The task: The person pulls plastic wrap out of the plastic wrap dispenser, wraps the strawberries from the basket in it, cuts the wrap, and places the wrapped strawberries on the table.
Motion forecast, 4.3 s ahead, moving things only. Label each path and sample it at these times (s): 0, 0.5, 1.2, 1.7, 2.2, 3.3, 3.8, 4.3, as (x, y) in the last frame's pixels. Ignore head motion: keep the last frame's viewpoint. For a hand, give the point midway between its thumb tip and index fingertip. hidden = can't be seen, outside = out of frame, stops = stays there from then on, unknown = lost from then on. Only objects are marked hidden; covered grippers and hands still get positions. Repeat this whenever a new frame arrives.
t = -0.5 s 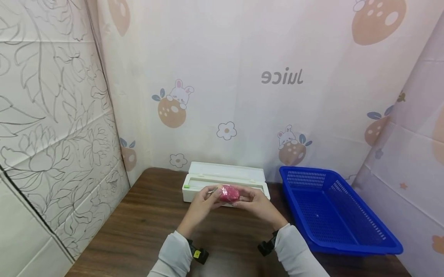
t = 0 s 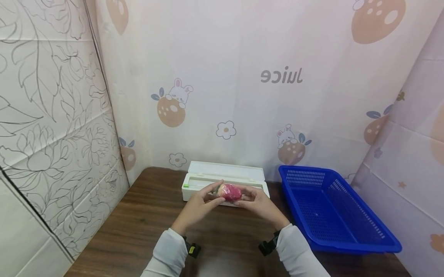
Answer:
plastic-wrapped red strawberry: (228, 192) (229, 193) (229, 198) (230, 206) (228, 218) (228, 230) stops
left hand: (230, 190) (230, 190) (228, 197) (229, 207) (228, 219) (228, 231) stops
right hand: (239, 196) (237, 195) (240, 201) (238, 210) (238, 222) (236, 235) (236, 233) (237, 236)

